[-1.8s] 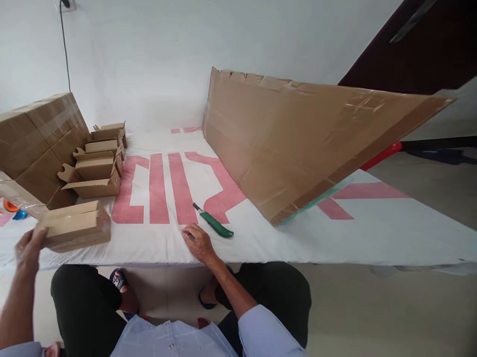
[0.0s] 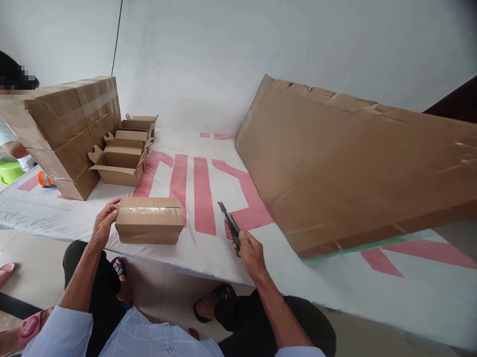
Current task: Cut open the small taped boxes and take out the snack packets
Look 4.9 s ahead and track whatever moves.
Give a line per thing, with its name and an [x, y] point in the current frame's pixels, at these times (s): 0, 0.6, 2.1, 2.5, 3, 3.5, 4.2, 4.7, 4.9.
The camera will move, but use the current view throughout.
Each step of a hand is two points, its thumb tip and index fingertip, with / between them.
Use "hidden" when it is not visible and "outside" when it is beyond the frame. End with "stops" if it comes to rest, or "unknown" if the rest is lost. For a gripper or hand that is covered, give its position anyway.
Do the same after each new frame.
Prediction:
green utility knife: [232, 227] [187, 213] [143, 198] [150, 193] [159, 196] [180, 197] [238, 214] [233, 233] [240, 236]
left hand: [119, 209]/[120, 212] [124, 210]/[119, 216] [120, 209]/[122, 208] [123, 210]/[123, 209] [122, 214]/[123, 209] [122, 213]/[127, 207] [121, 212]/[128, 202] stops
right hand: [238, 229]/[230, 235] [192, 218]/[188, 217] [151, 197]/[149, 199] [156, 192]/[156, 196] [165, 194]/[166, 198] [190, 194]/[186, 198] [242, 221]/[233, 211] [234, 241]/[231, 231] [216, 227]/[210, 224]

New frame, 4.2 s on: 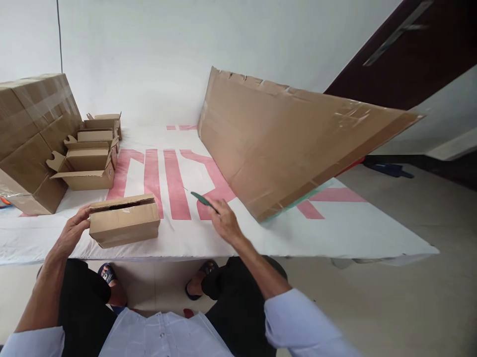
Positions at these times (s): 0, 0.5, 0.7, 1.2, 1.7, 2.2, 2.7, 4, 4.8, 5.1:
small taped cardboard box: [124, 221] [125, 220] [125, 220] [126, 222] [128, 218] [128, 219] [128, 219] [136, 207] stops
green utility knife: [203, 200] [204, 218] stops
left hand: [94, 222]/[100, 210] [95, 219]/[101, 207] [95, 219]/[101, 206] [95, 221]/[101, 208] [97, 237]/[102, 200] [101, 238]/[103, 200] [102, 237]/[103, 201] [115, 212]/[107, 200] [109, 206]/[109, 202] [96, 202]/[99, 204]
right hand: [209, 205]/[201, 198] [207, 224]/[204, 216] [188, 215]/[183, 214] [156, 211]/[154, 206] [155, 227]/[149, 193] [154, 227]/[149, 192] [152, 232]/[146, 195] [153, 212]/[159, 190] stops

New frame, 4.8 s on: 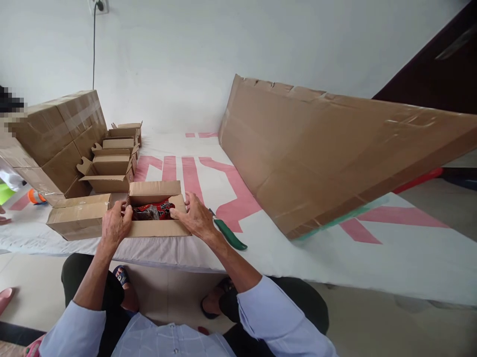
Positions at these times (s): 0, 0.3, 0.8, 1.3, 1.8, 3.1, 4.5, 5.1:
red snack packet: [153, 211] [153, 211] [153, 211] [153, 214] [163, 211] [153, 172] [148, 163] [103, 167]
left hand: [130, 207]/[130, 204] [119, 202]/[120, 204] [110, 215]/[114, 207] [132, 212]/[137, 203] [144, 213]/[147, 217] [139, 173]/[139, 179] [142, 159]/[139, 166] [120, 196]/[117, 190]
right hand: [173, 210]/[181, 196] [174, 213]/[181, 198] [200, 199]/[194, 193] [169, 203]/[167, 208] [177, 206]/[174, 201] [164, 173]/[162, 178] unknown

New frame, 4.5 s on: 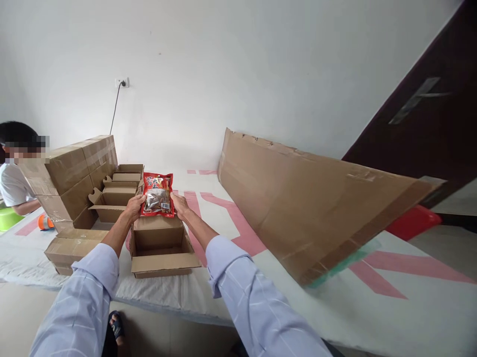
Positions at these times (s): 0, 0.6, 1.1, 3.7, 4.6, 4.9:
small taped cardboard box: [161, 248] [161, 248] [161, 248] [168, 244] [127, 202] [123, 198]
red snack packet: [157, 195] [119, 196] [110, 222] hidden hidden hidden
left hand: [152, 192]/[148, 198] [128, 224]/[126, 218] [134, 230]/[118, 222] unknown

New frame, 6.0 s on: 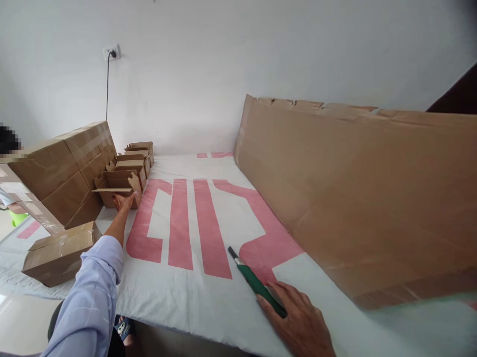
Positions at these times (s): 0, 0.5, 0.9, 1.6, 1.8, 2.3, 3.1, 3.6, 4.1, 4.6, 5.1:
green utility knife: [256, 284] [256, 284] [256, 284] [256, 284] [256, 284] [258, 284] [256, 283] [257, 276] [215, 246] [167, 246] [160, 245]
small taped cardboard box: [61, 255] [61, 255] [61, 255] [84, 252] [89, 251] [159, 255] [165, 262] [164, 265] [164, 266] [162, 269] [162, 269]
left hand: [136, 193]/[115, 192] [137, 192]/[118, 192] [146, 208]/[140, 207] unknown
right hand: [261, 295]/[265, 284] [261, 297]/[263, 286] [259, 299]/[263, 288] [259, 297]/[265, 289] [261, 296]/[266, 291] [267, 298]/[268, 292] [264, 297]/[266, 287] [272, 289]/[271, 290] [227, 257]/[230, 264] [175, 250]/[181, 254] [168, 247]/[175, 252]

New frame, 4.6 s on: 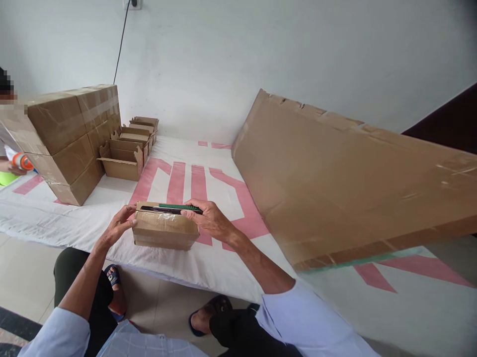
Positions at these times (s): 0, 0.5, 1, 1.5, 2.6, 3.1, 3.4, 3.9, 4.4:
green utility knife: [173, 208] [167, 206] [165, 206] [166, 201] [203, 199] [244, 202] [229, 234] [222, 230] [222, 230]
left hand: [138, 219]/[140, 211] [137, 216]/[139, 212] [139, 216]/[140, 212] [141, 214]/[142, 209] [138, 215]/[143, 201] [138, 213]/[142, 199] [139, 211]/[142, 198] [139, 213]/[142, 199] [140, 232]/[144, 194]
right hand: [181, 211]/[183, 215] [175, 208]/[179, 214] [172, 207]/[175, 212] [172, 201]/[175, 204] [207, 200]/[210, 204] [251, 209]/[246, 208] [235, 248]/[229, 233] [216, 233]/[209, 228] [190, 235]/[190, 197]

